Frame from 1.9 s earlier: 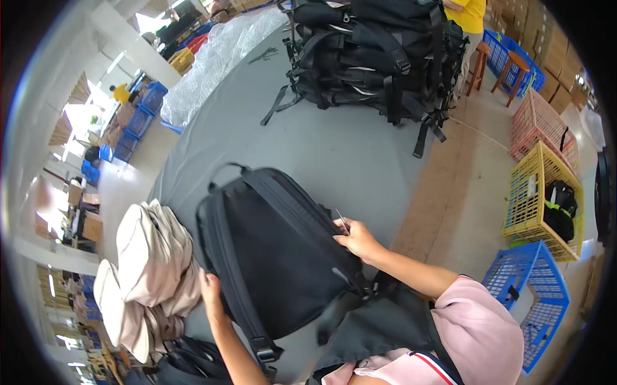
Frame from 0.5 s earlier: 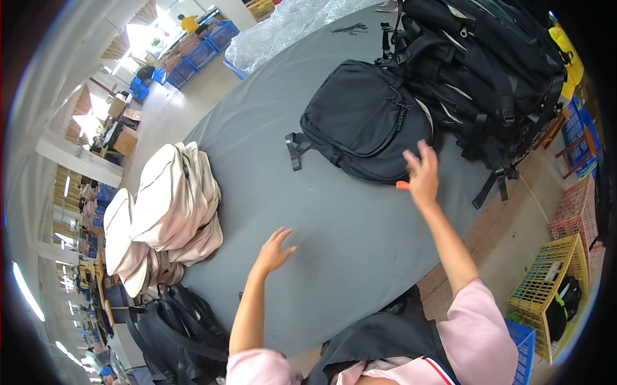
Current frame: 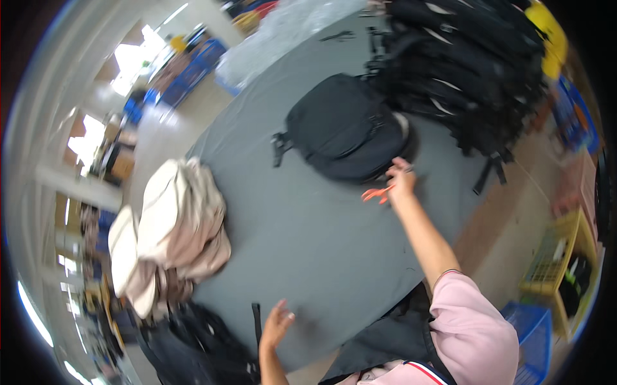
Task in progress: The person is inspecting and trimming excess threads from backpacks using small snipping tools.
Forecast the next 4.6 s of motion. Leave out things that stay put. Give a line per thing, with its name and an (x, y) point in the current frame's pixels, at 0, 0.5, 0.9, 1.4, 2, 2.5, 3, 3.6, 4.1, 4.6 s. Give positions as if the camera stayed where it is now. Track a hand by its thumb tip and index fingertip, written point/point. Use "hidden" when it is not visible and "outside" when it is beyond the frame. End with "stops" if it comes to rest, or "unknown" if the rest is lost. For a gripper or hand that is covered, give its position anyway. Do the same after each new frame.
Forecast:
black backpack: (196, 348) (196, 348) outside (297, 314) (343, 295) (337, 304) (332, 294) (332, 288) (334, 284) (333, 282)
thread snips with orange cord: (403, 171) (420, 194) (373, 220) (332, 228) (400, 256) (379, 285) (359, 310) (323, 219) (322, 222) (335, 212)
left hand: (292, 315)/(284, 302) (234, 369)/(206, 369) (212, 376)/(211, 377) (354, 312)/(355, 308) (331, 296)/(294, 274) (300, 334)/(302, 315) (316, 231)/(323, 222) (314, 218)/(318, 222) stops
right hand: (391, 169)/(395, 159) (413, 182)/(408, 179) (363, 223)/(358, 222) (320, 221)/(314, 219) (388, 269)/(389, 248) (363, 312)/(359, 289) (351, 312)/(352, 288) (319, 224)/(325, 222) (324, 225)/(324, 223) (328, 219)/(331, 217)

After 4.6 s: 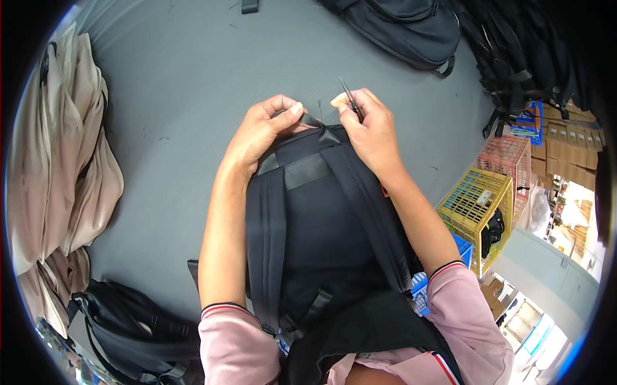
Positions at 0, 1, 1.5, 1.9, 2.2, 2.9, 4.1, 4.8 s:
black backpack: (326, 219) (326, 223) (325, 221) (312, 226) (314, 234) (314, 234) (316, 229) (316, 229)
thread snips with orange cord: (351, 100) (337, 136) (345, 129) (283, 139) (278, 142) (273, 141) (290, 134) (286, 133)
left hand: (302, 103)/(304, 113) (298, 121)/(303, 116) (270, 102)/(284, 103) (259, 146)/(264, 116) (262, 145)/(265, 115) (261, 146)/(262, 113) (271, 150)/(277, 143) (273, 150)/(276, 141)
right hand: (335, 111)/(338, 108) (342, 145)/(345, 132) (345, 137)/(347, 126) (298, 147)/(297, 134) (299, 143)/(300, 143) (296, 148)/(296, 143) (305, 137)/(300, 126) (301, 132)/(296, 129)

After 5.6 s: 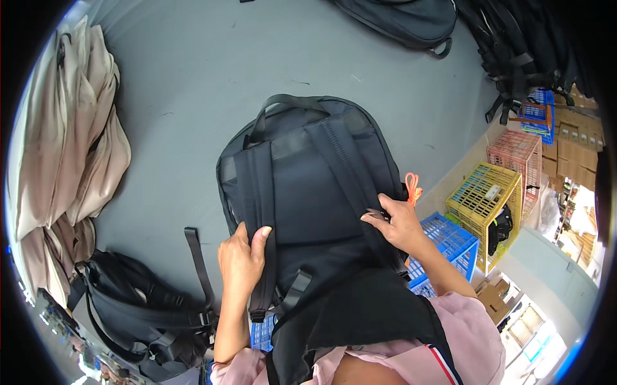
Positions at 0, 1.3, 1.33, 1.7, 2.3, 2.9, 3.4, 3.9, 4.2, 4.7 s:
black backpack: (310, 193) (315, 198) (315, 199) (310, 208) (308, 208) (308, 210) (306, 208) (313, 207) (314, 211) (316, 218)
thread snips with orange cord: (380, 215) (417, 158) (388, 154) (250, 137) (280, 151) (283, 156) (287, 153) (281, 141) (297, 166) (299, 187)
left hand: (269, 226)/(251, 239) (297, 274)/(284, 263) (299, 272)/(290, 259) (251, 138)/(270, 151) (277, 167)/(268, 184) (277, 167)/(271, 175) (274, 166)/(267, 178) (264, 159)/(245, 124) (273, 195)/(265, 142) (274, 180)/(255, 132)
right hand: (362, 217)/(387, 214) (384, 152)/(375, 146) (360, 151)/(350, 145) (254, 142)/(247, 135) (283, 162)/(285, 146) (289, 161)/(288, 152) (294, 156)/(292, 146) (266, 153)/(274, 153) (279, 179)/(287, 176) (304, 192)/(307, 179)

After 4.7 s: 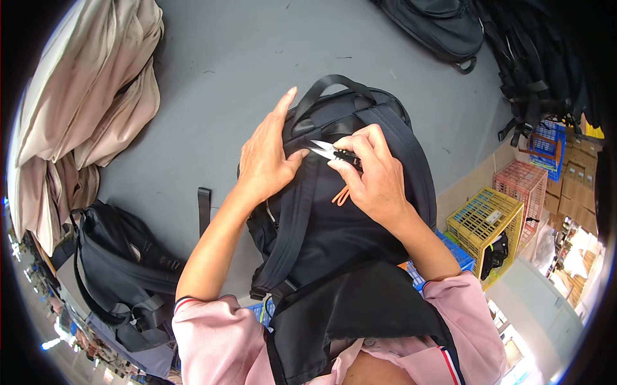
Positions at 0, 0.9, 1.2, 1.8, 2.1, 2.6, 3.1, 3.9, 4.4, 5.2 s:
black backpack: (339, 191) (332, 191) (332, 189) (334, 187) (336, 181) (342, 183) (340, 182) (352, 218) (358, 254) (363, 249)
thread snips with orange cord: (334, 153) (328, 133) (328, 130) (333, 127) (417, 186) (403, 71) (404, 83) (431, 127) (344, 235) (373, 265)
left hand: (304, 149)/(298, 98) (296, 158)/(311, 113) (298, 157)/(311, 111) (300, 156)/(312, 110) (286, 228)/(259, 189) (280, 71)/(260, 62) (262, 71)/(265, 80) (275, 198)/(273, 196) (324, 294)/(311, 260) (352, 293)/(340, 259)
right hand: (337, 159)/(343, 147) (333, 139)/(339, 127) (331, 132)/(336, 124) (338, 131)/(340, 121) (405, 191)/(415, 187) (387, 76)/(387, 83) (391, 86)/(392, 94) (427, 124)/(441, 113) (317, 247)/(299, 235) (349, 268)/(360, 264)

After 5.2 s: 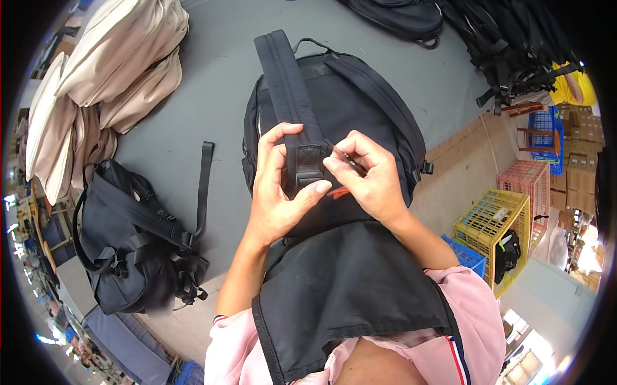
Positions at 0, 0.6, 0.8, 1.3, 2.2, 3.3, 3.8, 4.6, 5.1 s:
thread snips with orange cord: (349, 161) (355, 180) (372, 163) (370, 174) (360, 172) (333, 140) (336, 137) (345, 175) (352, 167)
left hand: (329, 185)/(313, 148) (330, 182)/(318, 158) (335, 183)/(322, 164) (335, 181)/(330, 161) (341, 188)/(335, 166) (307, 185)/(334, 190) (346, 213)/(331, 193) unknown
right hand: (325, 164)/(336, 162) (334, 180)/(349, 176) (344, 163)/(352, 169) (366, 179)/(375, 163) (364, 179)/(370, 164) (317, 134)/(291, 144) (309, 151)/(300, 129) (356, 180)/(346, 163) (356, 172)/(351, 157)

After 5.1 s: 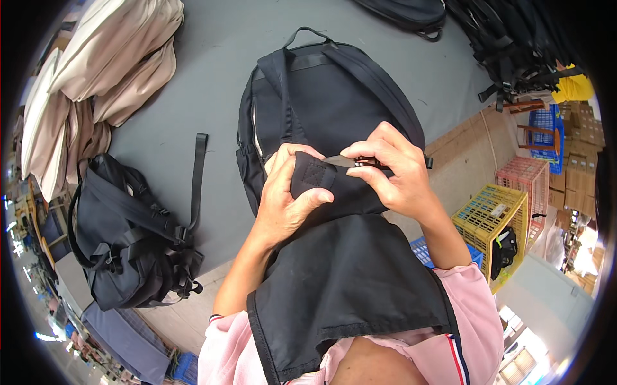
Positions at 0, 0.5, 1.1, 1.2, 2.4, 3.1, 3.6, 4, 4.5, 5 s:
black backpack: (328, 129) (334, 137) (326, 135) (327, 135) (328, 132) (328, 132) (328, 133) (328, 132) (324, 140) (320, 141)
thread snips with orange cord: (351, 162) (347, 121) (333, 173) (333, 177) (344, 163) (349, 181) (350, 171) (352, 170) (360, 195) (333, 177)
left hand: (340, 196)/(319, 160) (341, 79)/(334, 84) (289, 166)/(278, 168) (288, 165)/(279, 168) (322, 167)/(325, 161) (313, 158)/(323, 152) (316, 167)/(311, 140) (322, 172)/(326, 156) (238, 153)/(236, 135) (285, 205)/(276, 193)
right hand: (355, 167)/(350, 151) (329, 119)/(330, 105) (326, 171)/(322, 163) (325, 181)/(322, 168) (344, 170)/(351, 155) (330, 173)/(330, 164) (349, 179)/(352, 160) (343, 173)/(347, 160) (343, 194)/(341, 176) (322, 180)/(310, 165)

